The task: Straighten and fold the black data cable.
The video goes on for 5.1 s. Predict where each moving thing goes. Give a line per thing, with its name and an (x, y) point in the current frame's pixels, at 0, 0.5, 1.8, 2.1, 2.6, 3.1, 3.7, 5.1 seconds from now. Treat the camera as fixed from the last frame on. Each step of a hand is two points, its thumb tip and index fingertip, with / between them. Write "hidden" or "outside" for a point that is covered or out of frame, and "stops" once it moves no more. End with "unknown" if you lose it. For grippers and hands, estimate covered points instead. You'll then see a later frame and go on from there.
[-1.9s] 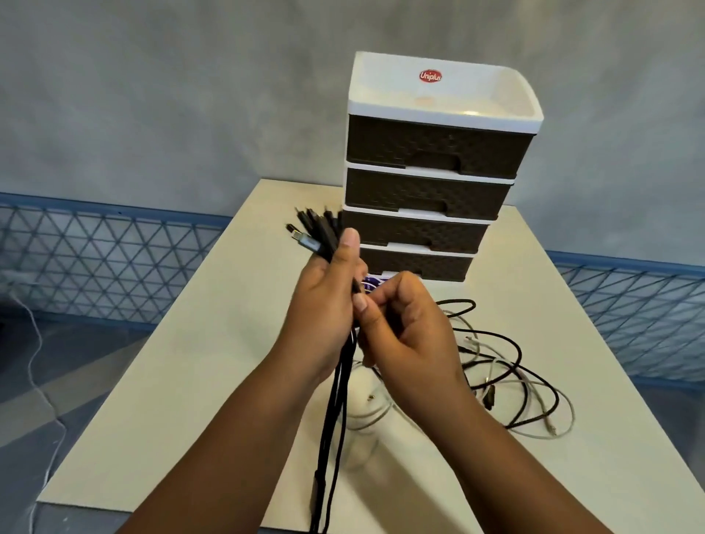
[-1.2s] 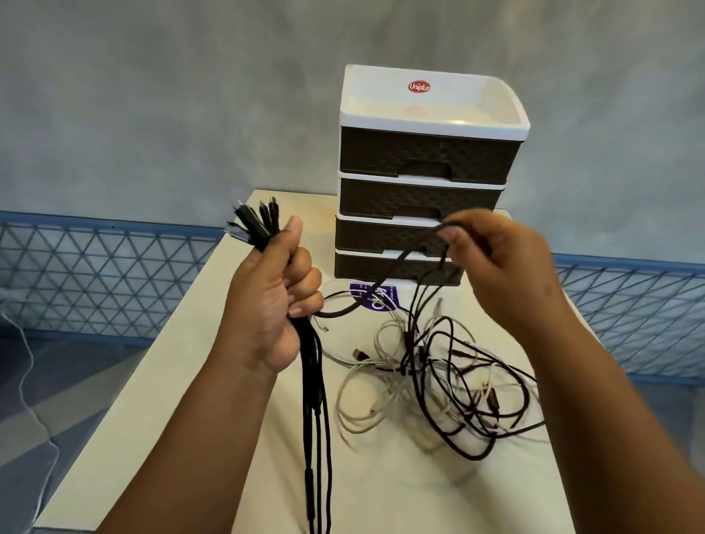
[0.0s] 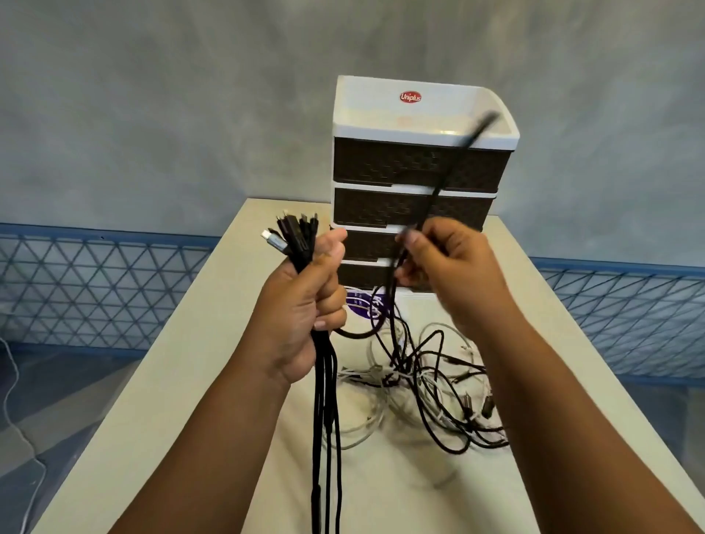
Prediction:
bundle of black cables: (325, 363) (343, 372) (287, 491) outside outside hidden outside (367, 400)
thick black data cable: (392, 281) (582, 308) outside outside outside hidden hidden hidden
black cable with silver plug: hidden hidden hidden (523, 432) (523, 432) (523, 432) (523, 432) (468, 287)
left hand: (340, 247)/(350, 231) (363, 253)/(370, 278) (298, 289)/(334, 309) (405, 386)/(480, 447) outside unknown
right hand: (405, 236)/(397, 247) (387, 251)/(383, 226) (379, 501)/(385, 518) outside outside outside outside (477, 316)/(473, 324)

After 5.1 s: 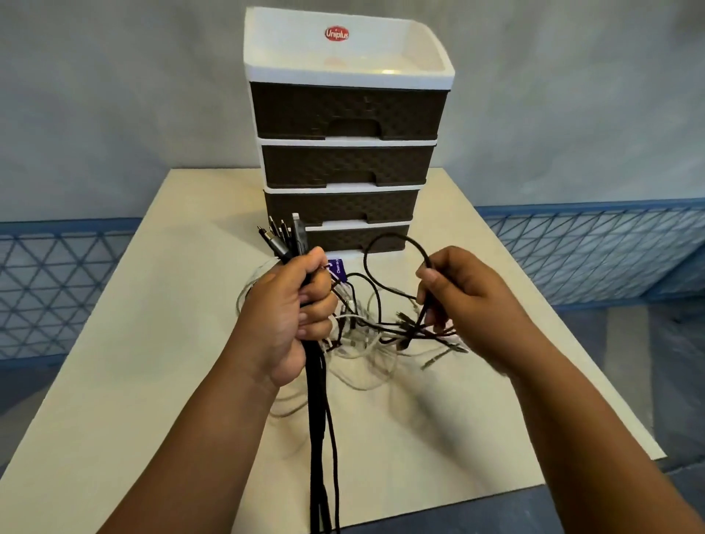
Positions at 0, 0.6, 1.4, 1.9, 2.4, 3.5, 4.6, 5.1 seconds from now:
bundle of black cables: (316, 374) (343, 374) (340, 366) (312, 376) (315, 380) (204, 393) (221, 378) (204, 394)
black cable with silver plug: (413, 242) (400, 268) (402, 295) (380, 301) (332, 143) (295, 290) (347, 335) (345, 351)
left hand: (319, 253)/(315, 270) (335, 232)/(344, 265) (306, 235)/(322, 267) (293, 230)/(297, 253) (352, 253)/(368, 234) (164, 228)/(206, 259) (236, 248)/(248, 258) (229, 264)/(239, 272)
right hand: (424, 271)/(420, 280) (432, 241)/(435, 233) (436, 293)/(413, 322) (431, 324)/(438, 330) (453, 113)/(459, 114) (308, 280)/(312, 288) (365, 234)/(359, 245) (385, 231)/(368, 234)

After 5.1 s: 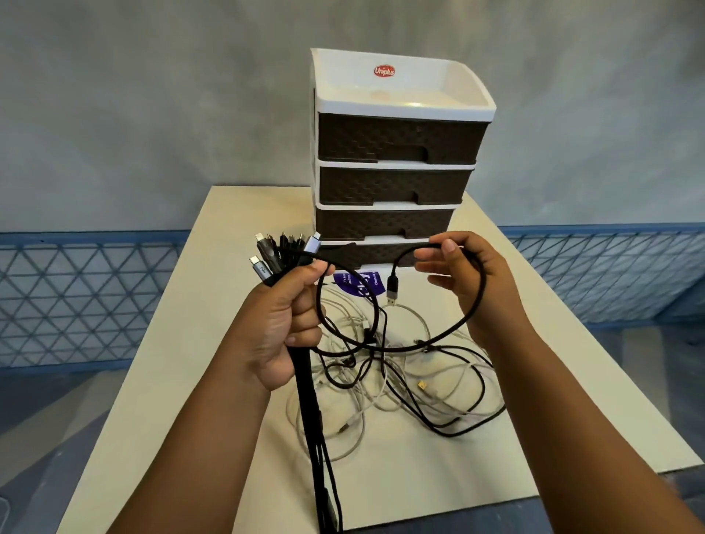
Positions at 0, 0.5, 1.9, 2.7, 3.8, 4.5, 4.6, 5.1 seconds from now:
bundle of black cables: (305, 380) (383, 490) outside outside (308, 399) (280, 368) (277, 369) (296, 358)
black cable with silver plug: (413, 348) (504, 466) outside hidden hidden hidden hidden hidden
black USB cable with gold plug: hidden hidden (365, 362) (365, 362) (365, 362) (389, 264) (404, 211) (381, 127)
left hand: (323, 267)/(333, 274) (418, 337)/(431, 383) outside outside (255, 234)/(253, 299) (268, 239)/(249, 276) (270, 238)/(252, 274) (315, 245)/(317, 239)
right hand: (445, 242)/(430, 244) (505, 299)/(488, 318) outside outside (344, 456)/(341, 446) (399, 243)/(376, 267) (421, 194)/(392, 213) (407, 111)/(370, 137)

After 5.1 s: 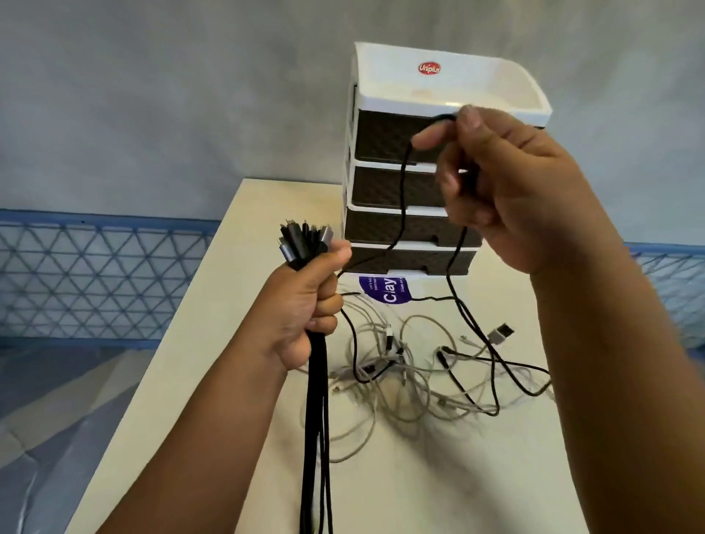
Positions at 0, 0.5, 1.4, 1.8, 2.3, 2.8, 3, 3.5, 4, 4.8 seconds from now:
bundle of black cables: (318, 369) (364, 356) (365, 375) (354, 369) (367, 370) (346, 353) (349, 362) (354, 357) (410, 385) (386, 365)
black USB cable with gold plug: (424, 130) (532, 266) (433, 365) (429, 358) (442, 423) (417, 382) (445, 415) (457, 417) (428, 288) (424, 228)
left hand: (347, 252)/(349, 245) (384, 246)/(392, 257) (438, 308)/(429, 304) (368, 253)/(378, 269) (377, 251)/(374, 278) (310, 224)/(327, 258) (313, 221)/(325, 256) (334, 225)/(326, 260) (470, 303)/(482, 294) (359, 224)/(369, 253)
right hand: (464, 115)/(420, 142) (534, 149)/(512, 177) (376, 297)/(364, 303) (414, 261)/(403, 254) (374, 319)/(372, 321) (411, 385)/(404, 374) (489, 331)/(475, 327) (468, 344)/(465, 343) (486, 175)/(468, 178) (496, 310)/(501, 330)

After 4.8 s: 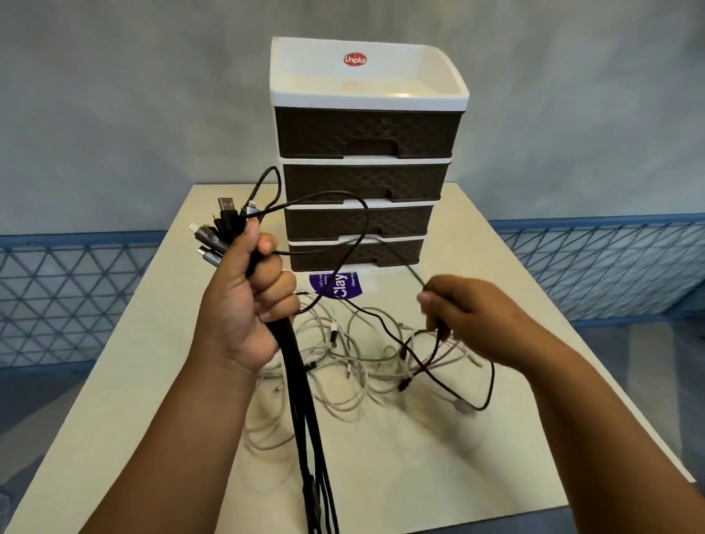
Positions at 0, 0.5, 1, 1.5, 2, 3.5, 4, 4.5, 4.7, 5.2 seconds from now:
bundle of black cables: (293, 363) (263, 407) outside outside outside outside (278, 385) (316, 351) (332, 337) (335, 327)
black USB cable with gold plug: (363, 220) (385, 241) (544, 527) outside outside hidden hidden hidden hidden hidden
thin black data cable: (468, 404) (468, 404) (468, 404) (468, 404) (468, 404) (468, 404) (468, 404) (468, 404) (457, 424) (451, 306)
left hand: (256, 222)/(266, 251) (252, 249)/(261, 283) (402, 403)/(400, 465) outside outside (255, 359)/(190, 457) (259, 232)/(225, 272) (301, 227)/(279, 258) (312, 224)/(295, 251) (312, 220)/(311, 246)
right hand: (418, 296)/(425, 316) (461, 271)/(449, 297) (562, 368)/(521, 357) outside outside outside (278, 525)/(285, 487) (447, 316)/(440, 314) (461, 331)/(466, 336) (452, 214)/(449, 220)

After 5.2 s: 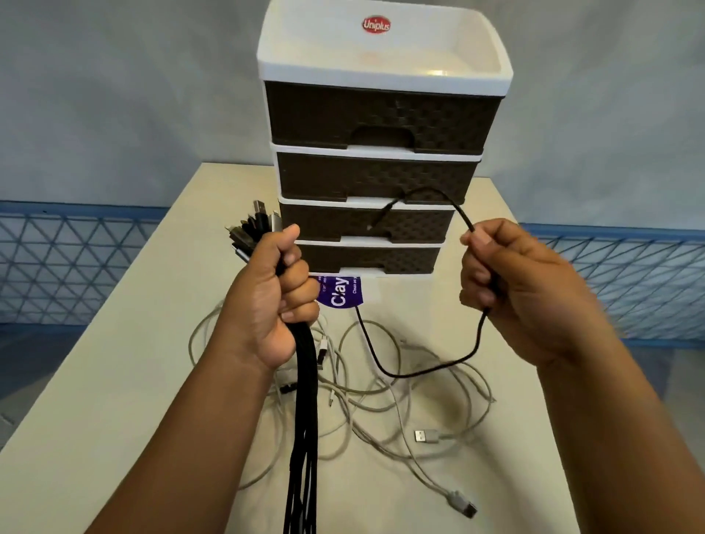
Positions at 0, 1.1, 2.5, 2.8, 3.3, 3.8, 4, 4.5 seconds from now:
bundle of black cables: (306, 366) (206, 377) (57, 504) (53, 529) outside hidden hidden hidden
thin black data cable: (452, 362) (305, 386) (93, 512) (160, 342) outside outside hidden hidden
left hand: (293, 228)/(286, 262) (142, 234)/(144, 263) (145, 323)/(133, 361) (152, 320)/(126, 376) (146, 424)/outside unknown
right hand: (470, 235)/(465, 244) (316, 399)/(334, 409) (220, 249)/(214, 208) (276, 321)/(297, 340) (417, 518)/outside outside outside outside

